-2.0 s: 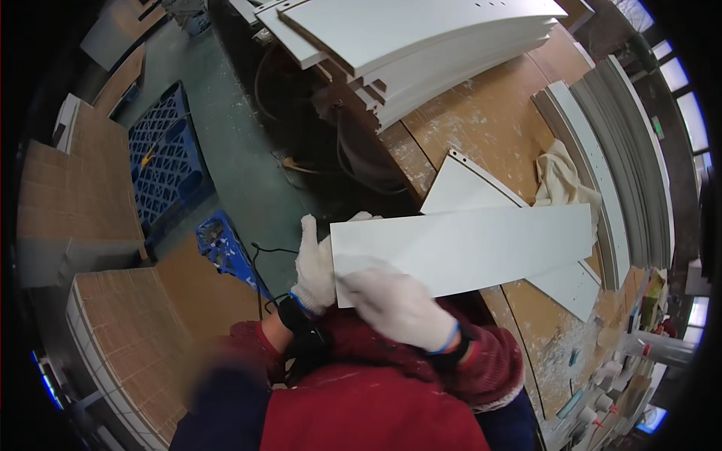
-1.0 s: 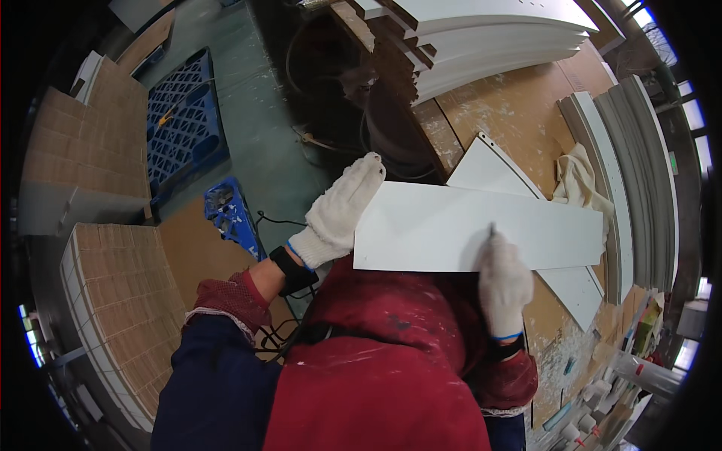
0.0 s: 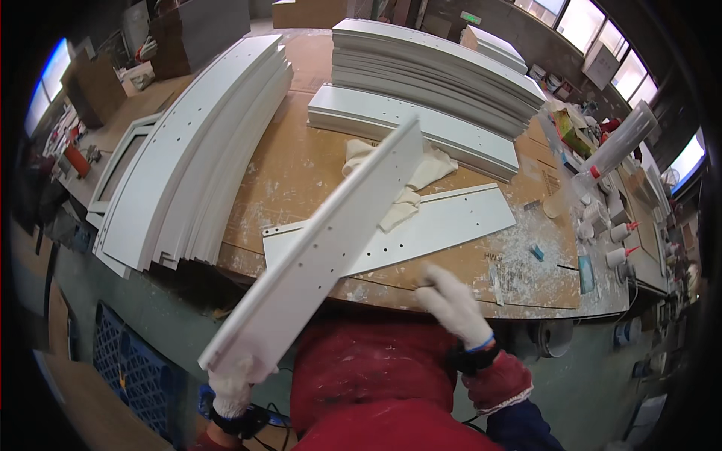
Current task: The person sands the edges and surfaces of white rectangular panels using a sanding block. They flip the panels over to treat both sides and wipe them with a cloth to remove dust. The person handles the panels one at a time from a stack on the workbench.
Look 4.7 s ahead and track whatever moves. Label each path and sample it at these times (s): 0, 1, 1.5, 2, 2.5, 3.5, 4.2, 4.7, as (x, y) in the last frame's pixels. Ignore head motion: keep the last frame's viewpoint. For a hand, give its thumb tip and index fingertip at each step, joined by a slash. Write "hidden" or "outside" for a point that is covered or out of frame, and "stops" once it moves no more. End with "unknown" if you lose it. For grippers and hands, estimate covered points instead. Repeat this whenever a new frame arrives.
white rectangular panel: (329, 240) (172, 151) (198, 134) (145, 119) stops
white rectangular panel: (406, 231) (406, 231) (406, 231) (384, 230) (421, 245) (407, 255) (403, 257) (418, 260)
thin metal scraper blade: (358, 313) (354, 298) (425, 288) (481, 276) (522, 265) (462, 271) (471, 195) (416, 262)
left hand: (246, 359)/(245, 339) (88, 266)/(100, 250) (86, 221)/(116, 272) (270, 293)/(270, 299) (268, 314)/(266, 317) (297, 337)/(300, 329) (291, 331)/(292, 331) (288, 331)/(288, 335)
right hand: (423, 291)/(427, 281) (370, 293)/(360, 290) (389, 284)/(376, 280) (456, 249)/(452, 243) (515, 267)/(526, 258) (469, 284)/(467, 274) (477, 203)/(473, 194) (430, 276)/(419, 265)

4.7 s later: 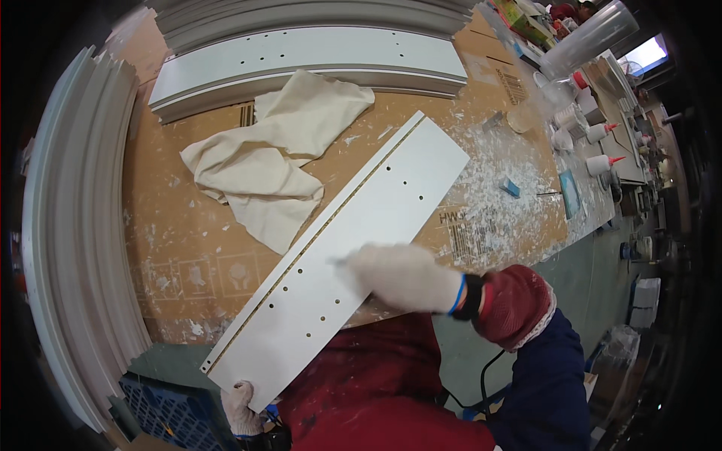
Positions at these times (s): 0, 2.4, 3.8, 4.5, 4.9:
white rectangular panel: (344, 254) (340, 249) (332, 267) (346, 244) (344, 247)
small blue sanding block: (511, 187) (511, 187) (511, 187) (506, 183) (500, 174)
thin metal scraper blade: (340, 263) (423, 173) (415, 212) (458, 230) (458, 230)
left hand: (244, 378)/(250, 369) (235, 366)/(262, 333) (266, 362)/(288, 345) (269, 372)/(280, 367) (266, 378)/(268, 363)
right hand: (364, 275)/(345, 265) (433, 183)/(434, 177) (429, 224)/(423, 211) (505, 192)/(513, 179) (495, 183)/(496, 171)

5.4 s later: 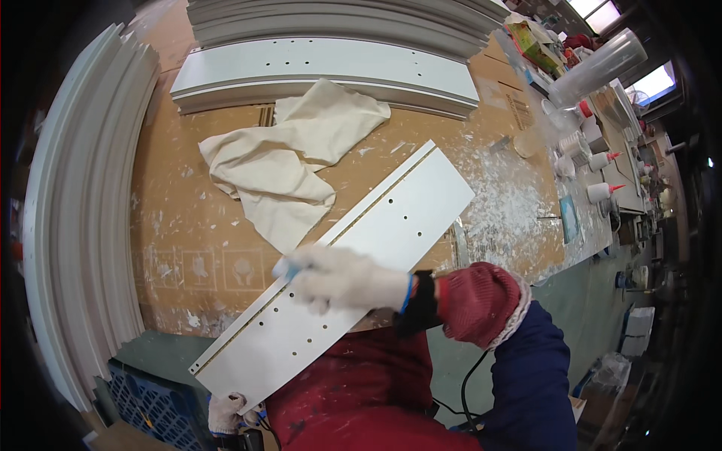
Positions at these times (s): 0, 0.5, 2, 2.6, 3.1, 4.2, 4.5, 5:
white rectangular panel: (344, 259) (324, 295) (366, 224) (352, 230) (366, 235) (334, 317) (327, 324) (326, 327)
small blue sanding block: (288, 271) (405, 145) (581, 168) (564, 165) (585, 194) (220, 367) stops
left hand: (239, 397)/(240, 381) (258, 385)/(267, 380) (274, 370)/(283, 369) (262, 386)/(256, 374) (266, 365)/(272, 358) (315, 354)/(323, 337) (316, 355)/(326, 339) (313, 356)/(324, 343)
right hand: (302, 272)/(297, 271) (417, 152)/(408, 139) (578, 169)/(582, 164) (566, 167)/(566, 161) (585, 193)/(584, 188) (240, 348)/(216, 339) (243, 346)/(217, 339) (241, 346)/(215, 345)

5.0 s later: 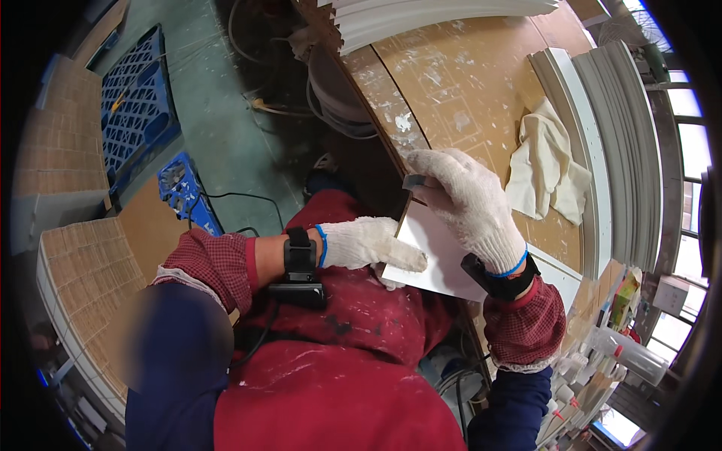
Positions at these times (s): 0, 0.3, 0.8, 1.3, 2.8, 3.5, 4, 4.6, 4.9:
white rectangular panel: (453, 262) (452, 262) (450, 261) (450, 261) (450, 263) (495, 267) (508, 274) (516, 269) (522, 272)
small blue sanding block: (415, 182) (416, 181) (416, 187) (419, 187) (422, 187) (527, 237) (458, 194) (431, 180) (448, 176)
right hand: (424, 192)/(416, 162) (424, 194)/(418, 163) (425, 195)/(420, 168) (428, 194)/(423, 165) (429, 193)/(427, 166) (540, 239)/(536, 227) (467, 203)/(469, 185) (432, 186)/(429, 166) (459, 184)/(455, 160)

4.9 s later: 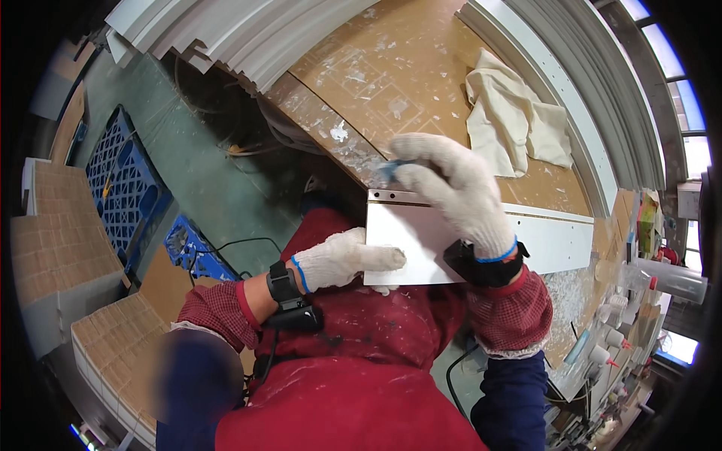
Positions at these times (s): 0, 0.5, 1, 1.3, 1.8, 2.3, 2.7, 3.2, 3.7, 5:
white rectangular panel: (513, 239) (503, 240) (505, 239) (504, 240) (478, 240) (436, 228) (414, 226) (411, 233) (414, 230) (419, 315)
small blue sanding block: (391, 170) hidden hidden hidden (486, 195) (559, 267) (572, 290) (581, 287) (569, 275) hidden
left hand: (399, 258)/(405, 256) (403, 254)/(412, 251) (402, 259)/(412, 253) (402, 258)/(412, 249) (384, 260)/(393, 253) (273, 233)/(283, 228) (248, 218)/(254, 218) (239, 220)/(251, 231) (249, 225)/(259, 227) (296, 309)/(321, 298)
right hand: (403, 175)/(395, 152) (385, 197)/(377, 177) (387, 198)/(379, 179) (386, 203)/(378, 184) (497, 202)/(501, 175) (558, 277)/(560, 265) (565, 296)/(569, 290) (579, 295)/(577, 290) (570, 287)/(573, 281) (483, 282)/(481, 271)

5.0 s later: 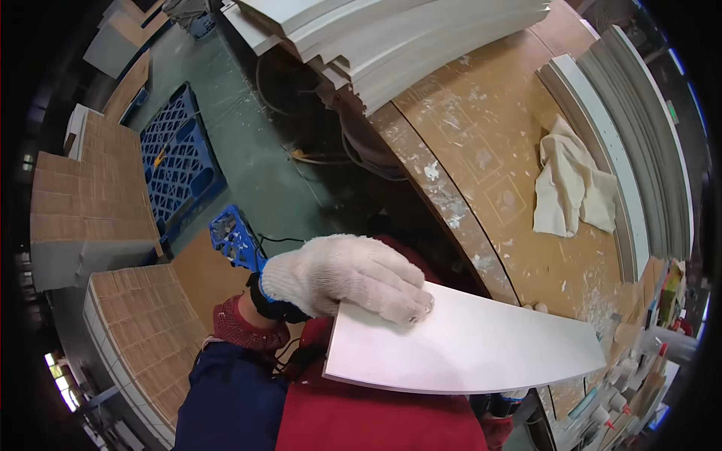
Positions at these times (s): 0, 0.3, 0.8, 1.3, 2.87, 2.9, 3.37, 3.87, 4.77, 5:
white rectangular panel: (474, 344) (484, 337) (519, 310) (526, 294) (480, 254) (475, 253) (478, 242) (471, 242) (455, 244) (459, 251)
cream cloth: (570, 183) (570, 183) (570, 183) (570, 183) (570, 183) (572, 179) (567, 155) (561, 217) (514, 223) (521, 218)
left hand: (387, 319)/(414, 313) (377, 309)/(401, 303) (326, 228)/(334, 213) (332, 260)/(339, 234) (312, 194)/(341, 190) (311, 194)/(341, 191) (308, 197)/(338, 187) (292, 198)/(320, 191) (294, 184)/(320, 178) (306, 205)/(321, 196)
right hand: (524, 327)/(524, 317) (539, 318)/(532, 298) (559, 315)/(555, 289) (554, 299)/(547, 275) (593, 229)/(599, 221) (587, 223)/(597, 212) (588, 170)/(589, 158) (558, 242)/(558, 233) (508, 238)/(510, 207) (526, 250)/(528, 229)

